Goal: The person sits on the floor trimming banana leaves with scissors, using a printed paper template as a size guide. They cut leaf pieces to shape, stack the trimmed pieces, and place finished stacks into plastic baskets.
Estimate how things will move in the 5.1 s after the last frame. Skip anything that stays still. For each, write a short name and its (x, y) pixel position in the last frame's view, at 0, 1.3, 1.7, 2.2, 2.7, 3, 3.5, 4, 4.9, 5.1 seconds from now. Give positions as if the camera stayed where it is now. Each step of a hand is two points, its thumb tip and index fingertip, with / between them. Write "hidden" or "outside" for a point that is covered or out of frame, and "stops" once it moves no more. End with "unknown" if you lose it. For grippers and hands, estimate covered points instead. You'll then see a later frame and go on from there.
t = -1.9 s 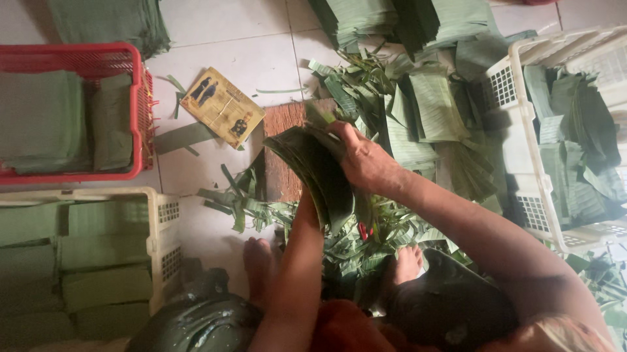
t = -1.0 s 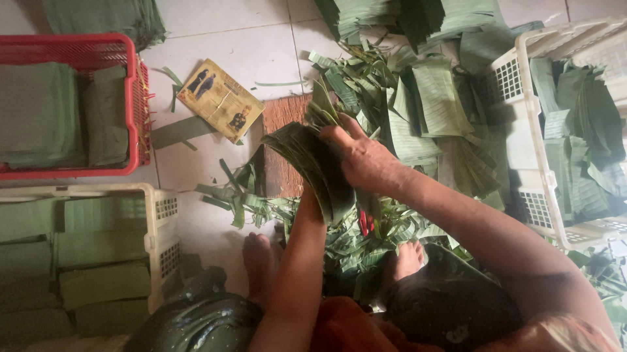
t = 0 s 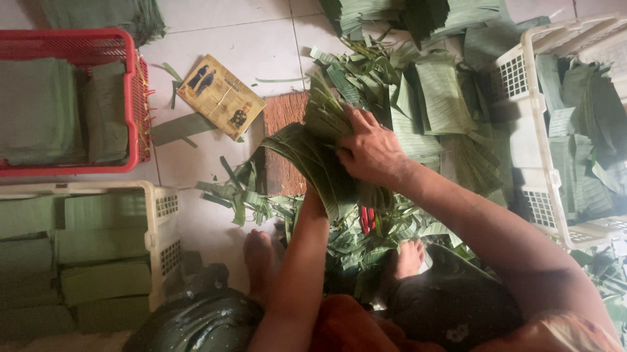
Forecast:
stack of narrow banana leaf pieces: (319, 150) (301, 157) (281, 153) (283, 139) (294, 134) (292, 132) (292, 133) (289, 133) (294, 148) (288, 137)
left hand: (312, 139)/(336, 122) (286, 159)/(308, 139) (255, 156)/(274, 138) (269, 146)/(291, 140) (280, 145)/(298, 132) (282, 146)/(300, 127) (280, 145)/(300, 123) (282, 148)/(297, 128) (269, 153)/(287, 138) (276, 149)/(295, 135)
right hand: (337, 156)/(339, 146) (321, 158)/(319, 147) (352, 86)/(350, 70) (296, 181)/(286, 146) (315, 168)/(301, 137) (308, 163)/(298, 138) (310, 158)/(315, 150) (325, 141)/(326, 132) (379, 93)/(376, 85) (321, 134)/(319, 126)

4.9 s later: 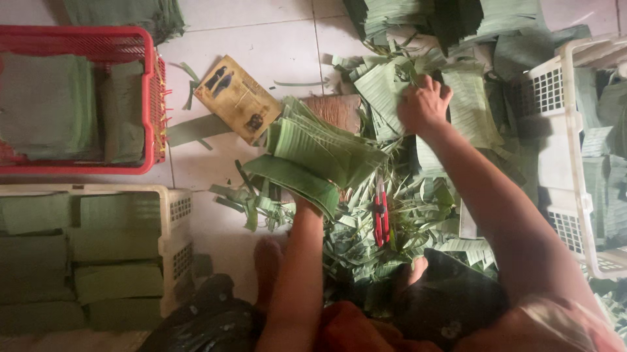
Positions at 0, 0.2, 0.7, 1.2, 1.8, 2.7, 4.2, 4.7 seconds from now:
stack of narrow banana leaf pieces: (312, 158) (307, 150) (313, 148) (320, 134) (247, 148) (227, 180) stops
thick stack of cut banana leaves: (471, 106) (471, 106) (471, 106) (471, 106) (471, 106) (471, 106) (468, 88) (467, 88)
left hand: (284, 160)/(303, 145) (291, 156)/(312, 143) (290, 156)/(310, 144) (277, 165)/(304, 137) (245, 156)/(245, 142) (324, 116)/(316, 107) (456, 111)/(447, 104) (443, 91)/(452, 100)
right hand: (401, 103)/(398, 94) (341, 146)/(338, 138) (342, 161)/(335, 139) (338, 157)/(342, 151) (392, 103)/(394, 90) (460, 127)/(475, 114) (454, 112)/(492, 100) (471, 101)/(492, 83)

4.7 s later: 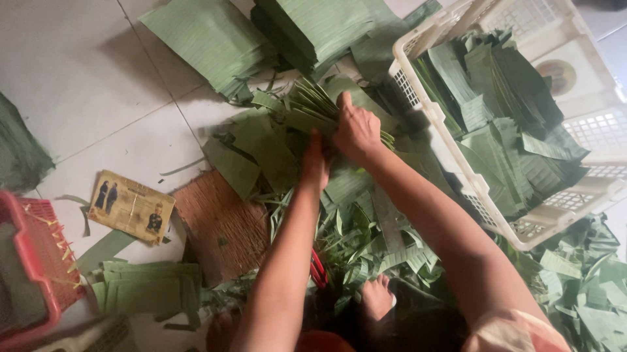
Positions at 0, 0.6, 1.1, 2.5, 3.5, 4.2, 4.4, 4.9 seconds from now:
thick stack of cut banana leaves: (328, 115) (274, 225) (259, 285) (216, 284) (225, 277) (221, 250) (224, 246) (208, 256)
narrow banana leaf piece: hidden hidden hidden hidden hidden (233, 186) (198, 198) (198, 198)
left hand: (312, 123)/(331, 123) (277, 199)/(295, 180) (260, 238)/(280, 214) (228, 249)/(247, 223) (226, 238)/(247, 214) (198, 236)/(219, 209) (200, 234)/(220, 206) (200, 230)/(222, 199)
right hand: (336, 127)/(346, 104) (278, 238)/(280, 182) (282, 283)/(266, 218) (243, 299)/(228, 252) (243, 287)/(245, 254) (274, 152)/(278, 146) (245, 178)/(258, 150) (225, 259)/(185, 198)

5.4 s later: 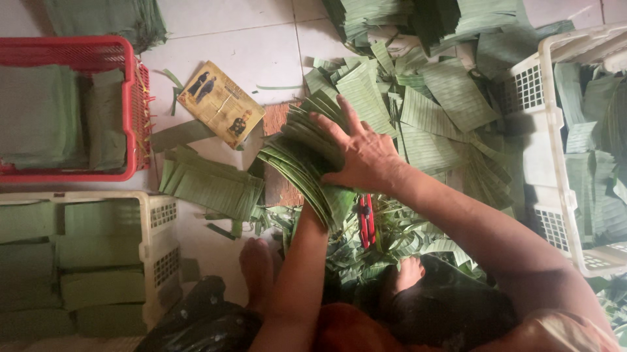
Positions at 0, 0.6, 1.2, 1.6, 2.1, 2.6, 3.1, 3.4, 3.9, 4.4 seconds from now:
thick stack of cut banana leaves: (312, 161) (310, 160) (312, 158) (316, 154) (313, 149) (314, 138) (315, 129) (321, 132) (273, 137) (212, 183)
left hand: (301, 139)/(328, 116) (325, 138)/(334, 123) (306, 146)/(330, 128) (296, 150)/(327, 125) (289, 173)/(312, 115) (274, 155)/(295, 129) (294, 146)/(294, 135) (298, 148)/(293, 137) (251, 150)/(248, 145) (194, 179)/(171, 193)
right hand: (325, 188)/(316, 112) (341, 157)/(325, 137) (336, 149)/(330, 130) (339, 145)/(333, 109) (313, 201)/(327, 136) (331, 157)/(320, 137) (340, 147)/(340, 144) (346, 138)/(349, 138) (341, 132)/(353, 90) (481, 111)/(491, 101)

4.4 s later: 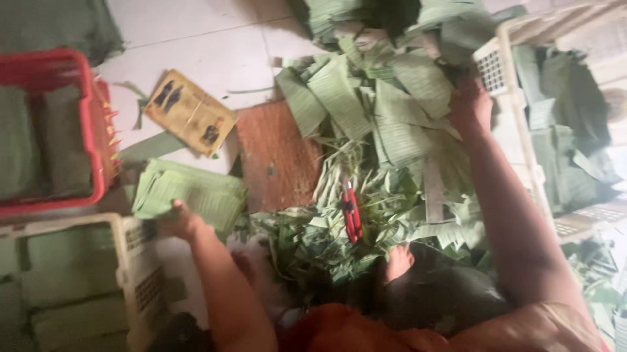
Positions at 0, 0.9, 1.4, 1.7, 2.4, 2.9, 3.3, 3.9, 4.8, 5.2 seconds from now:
ribbed banana leaf piece: (402, 104) (403, 99) (415, 96) (397, 95) (344, 83) (340, 112) (347, 107) (357, 98) stops
left hand: (171, 194)/(147, 210) (215, 144)/(174, 152) (408, 152)/(420, 161) (415, 131)/(447, 137) (364, 114)/(389, 116) (353, 120)/(384, 118) (366, 117)/(375, 108) (434, 202)/(456, 166) (443, 177)/(462, 166) (446, 170)/(466, 160)
right hand: (450, 98)/(458, 88) (393, 116)/(402, 82) (423, 82)/(420, 75) (410, 83)/(406, 77) (352, 69)/(353, 65) (339, 85)/(345, 70) (360, 118)/(342, 84) (374, 130)/(366, 133) (396, 93)/(383, 94) (395, 102)/(394, 89)

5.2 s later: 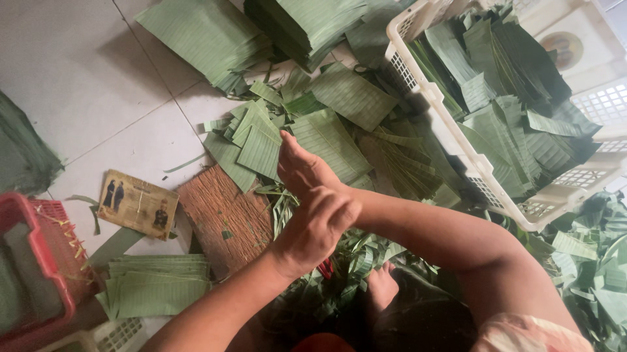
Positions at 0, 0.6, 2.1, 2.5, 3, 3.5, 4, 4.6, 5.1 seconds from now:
stack of wide banana leaf sheets: (329, 146) (329, 146) (327, 150) (331, 142) (322, 155) (322, 156) (327, 176) (324, 209) (301, 249)
long banana leaf piece: hidden hidden hidden (257, 156) (234, 158) stops
left hand: (345, 216)/(357, 204) (323, 189)/(323, 177) (306, 171)/(302, 166) (244, 163)/(241, 161) (310, 179)/(300, 168) (317, 172)/(315, 165) (328, 183)/(323, 170) (315, 206)/(310, 192) (286, 224)/(279, 209)
right hand: (301, 143)/(292, 133) (297, 132)/(301, 121) (337, 146)/(340, 140) (340, 141)/(341, 135) (325, 152)/(338, 134) (327, 153)/(329, 122) (350, 155)/(365, 138) (344, 177)/(344, 165) (294, 198)/(292, 194)

